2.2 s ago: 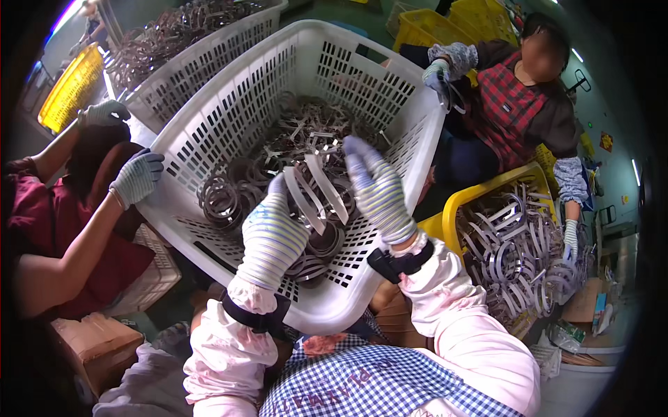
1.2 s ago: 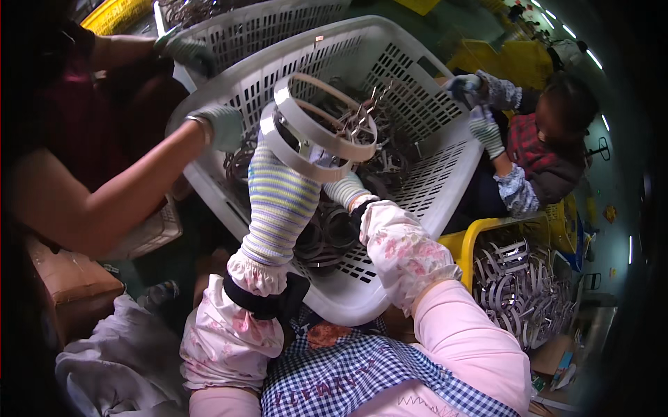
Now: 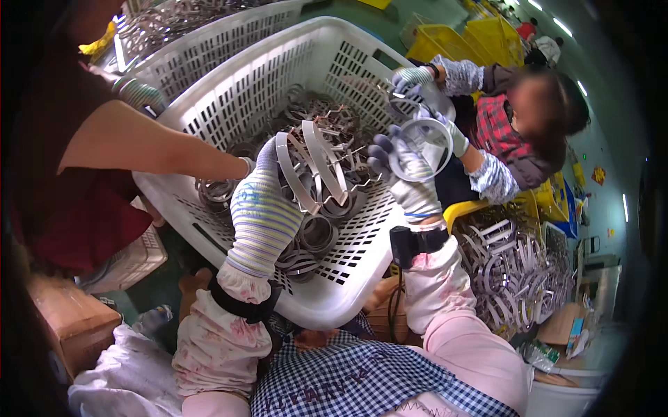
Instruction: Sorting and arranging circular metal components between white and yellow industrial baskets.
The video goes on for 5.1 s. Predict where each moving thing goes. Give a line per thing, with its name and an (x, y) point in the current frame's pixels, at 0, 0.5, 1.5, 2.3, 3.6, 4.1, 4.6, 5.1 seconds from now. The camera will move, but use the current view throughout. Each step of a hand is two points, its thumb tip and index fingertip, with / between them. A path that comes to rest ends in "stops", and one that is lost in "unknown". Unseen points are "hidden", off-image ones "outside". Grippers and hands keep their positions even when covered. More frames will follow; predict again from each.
three-pronged metal rack with two rings: (311, 167) (332, 179) (330, 187) (325, 177) (550, 188) (532, 211) hidden hidden
grey metal ring: (421, 150) (399, 171) (370, 186) (357, 165) (566, 202) (540, 211) hidden hidden
left hand: (305, 178)/(287, 145) (316, 187)/(305, 145) (305, 202)/(308, 151) (305, 194)/(292, 153) (339, 216)/(339, 199) (321, 203)/(321, 189) (256, 139)/(256, 124) (268, 138)/(263, 124)
right hand: (411, 143)/(399, 134) (381, 153)/(371, 139) (359, 176)/(348, 158) (384, 150)/(346, 138) (565, 220)/(561, 219) (548, 221)/(546, 219) (364, 143)/(365, 138) (356, 140)/(365, 144)

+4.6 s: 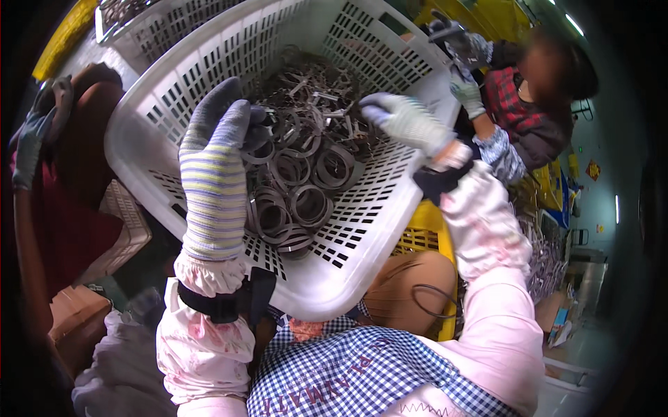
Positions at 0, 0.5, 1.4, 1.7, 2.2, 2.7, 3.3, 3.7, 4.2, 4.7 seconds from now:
three-pronged wavy metal rack: hidden (341, 107) (258, 117) (245, 118) (288, 131) (340, 174) (321, 174) (318, 173) (320, 169) (312, 166)
grey metal ring: hidden hidden hidden hidden (397, 126) (396, 152) (337, 144) (327, 128) (340, 129) (331, 144)
left hand: (239, 103)/(239, 84) (254, 101)/(248, 85) (222, 107)/(177, 100) (239, 111)/(177, 98) (295, 146)/(225, 85) (314, 180)/(342, 120) (334, 179)/(315, 112) (306, 148)/(320, 133) (335, 182)/(302, 104) (339, 181)/(305, 124)
right hand: (366, 110)/(366, 104) (353, 105)/(363, 110) (313, 148)/(314, 141) (320, 138)/(314, 132) (415, 111)/(408, 104) (388, 129)/(370, 116) (388, 133)/(374, 105) (375, 202)/(366, 125) (383, 165)/(373, 145) (350, 181)/(349, 154)

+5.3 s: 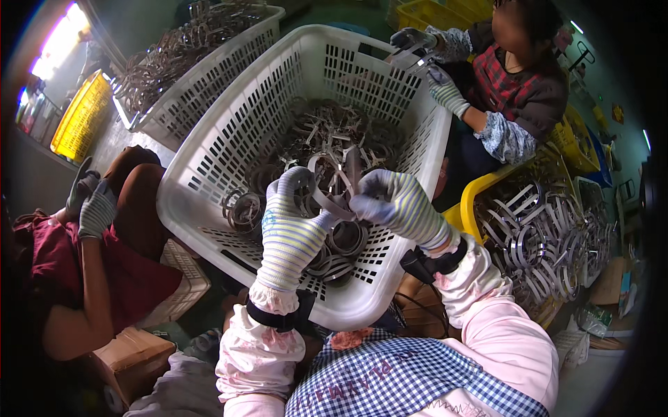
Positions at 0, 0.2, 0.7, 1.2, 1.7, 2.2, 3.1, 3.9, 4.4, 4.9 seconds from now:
three-pronged wavy metal rack: (324, 196) (321, 198) (319, 209) (321, 213) (322, 192) (307, 188) (314, 183) (327, 186) (336, 184) (313, 187)
grey metal ring: (331, 190) (331, 191) (319, 178) (319, 190) (321, 178) (310, 171) (314, 174) (324, 175) (336, 174) (311, 198)
grey metal ring: (353, 172) (374, 175) (379, 163) (367, 177) (371, 167) (410, 144) (389, 160) (381, 169) (385, 159) (369, 170)
left hand: (339, 207)/(307, 174) (330, 202)/(306, 172) (285, 194)/(314, 177) (290, 192)/(297, 169) (250, 184)/(287, 164) (270, 175)/(298, 165) (273, 170)/(305, 172) (310, 190)/(290, 155) (317, 192)/(313, 171) (307, 191)/(308, 177)
right hand: (354, 202)/(355, 198) (366, 187)/(362, 185) (385, 195)/(369, 148) (342, 221)/(345, 166) (347, 206)/(344, 183) (371, 189)/(388, 129) (353, 192)/(359, 159) (366, 199)/(356, 159) (366, 193)/(362, 159) (353, 202)/(348, 186)

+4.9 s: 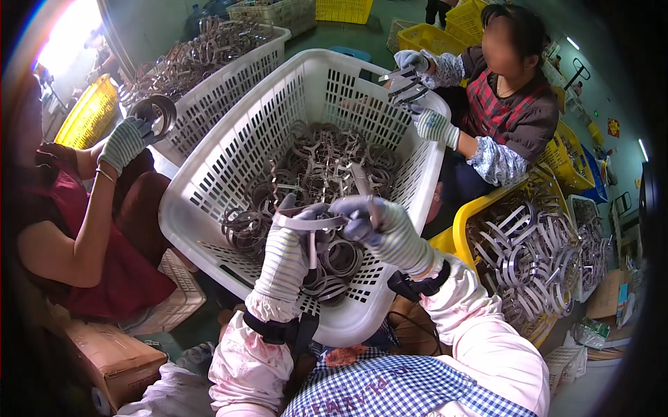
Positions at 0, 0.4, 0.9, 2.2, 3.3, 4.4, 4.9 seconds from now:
three-pronged wavy metal rack: (311, 208) (307, 217) (323, 220) (328, 217) (331, 212) (330, 215) (303, 201)
grey metal ring: (309, 218) (311, 229) (316, 235) (323, 229) (326, 226) (330, 224) (301, 211)
grey metal ring: (364, 194) (379, 189) (367, 203) (345, 211) (337, 200) (337, 205) (306, 188)
left hand: (306, 211)/(307, 198) (314, 213)/(311, 192) (308, 220)/(298, 191) (317, 220)/(300, 185) (325, 211)/(330, 205) (329, 223)/(307, 192) (302, 201)/(288, 189)
right hand: (349, 223)/(344, 208) (393, 169)/(395, 177) (376, 187)/(377, 192) (366, 226)/(358, 222) (382, 239)/(365, 161) (342, 212)/(336, 185) (386, 176)/(381, 157)

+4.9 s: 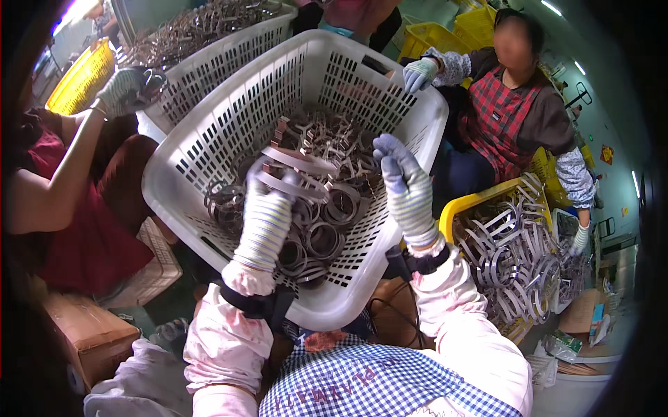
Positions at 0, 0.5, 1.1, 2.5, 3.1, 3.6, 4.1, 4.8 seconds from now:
three-pronged wavy metal rack: (295, 175) (254, 159) (265, 178) (318, 188) (392, 163) (562, 217) (562, 218) hidden
grey metal ring: (292, 186) (253, 174) (262, 191) (305, 204) (384, 171) (557, 212) (558, 216) hidden
grey metal ring: (301, 163) (252, 146) (269, 167) (319, 185) (397, 158) (562, 216) (563, 217) hidden
grey metal ring: hidden hidden (296, 159) (336, 171) (412, 143) (568, 220) (568, 219) hidden
left hand: (295, 175)/(282, 162) (246, 170)/(230, 157) (261, 200)/(235, 164) (313, 209)/(291, 162) (301, 198)/(281, 153) (301, 201)/(284, 160) (300, 200)/(289, 164) (260, 173)/(239, 152)
right hand: (385, 159)/(381, 141) (323, 195)/(326, 191) (310, 153)/(301, 151) (368, 175)/(353, 174) (438, 165)/(432, 163) (569, 224)/(567, 228) (568, 225)/(570, 225) (358, 143)/(353, 138)

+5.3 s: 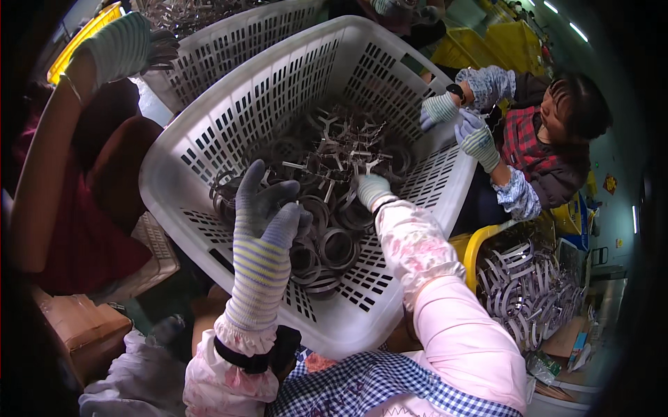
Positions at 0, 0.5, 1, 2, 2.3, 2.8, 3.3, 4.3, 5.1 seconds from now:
three-pronged wavy metal rack: (365, 165) (366, 188) (352, 233) (282, 224) (268, 237) (261, 236) (295, 238) (333, 241) (339, 238)
grey metal ring: hidden hidden hidden hidden hidden hidden (355, 195) (357, 246) (410, 207)
small stack of grey metal rings: hidden hidden hidden hidden hidden hidden (348, 201) (348, 249) (346, 271)
left hand: (292, 207)/(262, 166) (322, 207)/(293, 169) (298, 218)/(310, 157) (246, 212)/(248, 163) (230, 235)/(240, 166) (230, 235)/(237, 163) (258, 219)/(289, 173) (316, 240)/(330, 172) (337, 233)/(326, 181)
right hand: (355, 181)/(357, 179) (412, 134)/(399, 144) (464, 173)/(409, 187) (337, 236)/(340, 225) (336, 229)/(335, 221) (346, 219)/(344, 212) (354, 219)/(360, 210) (367, 259)/(350, 252) (438, 191)/(438, 171)

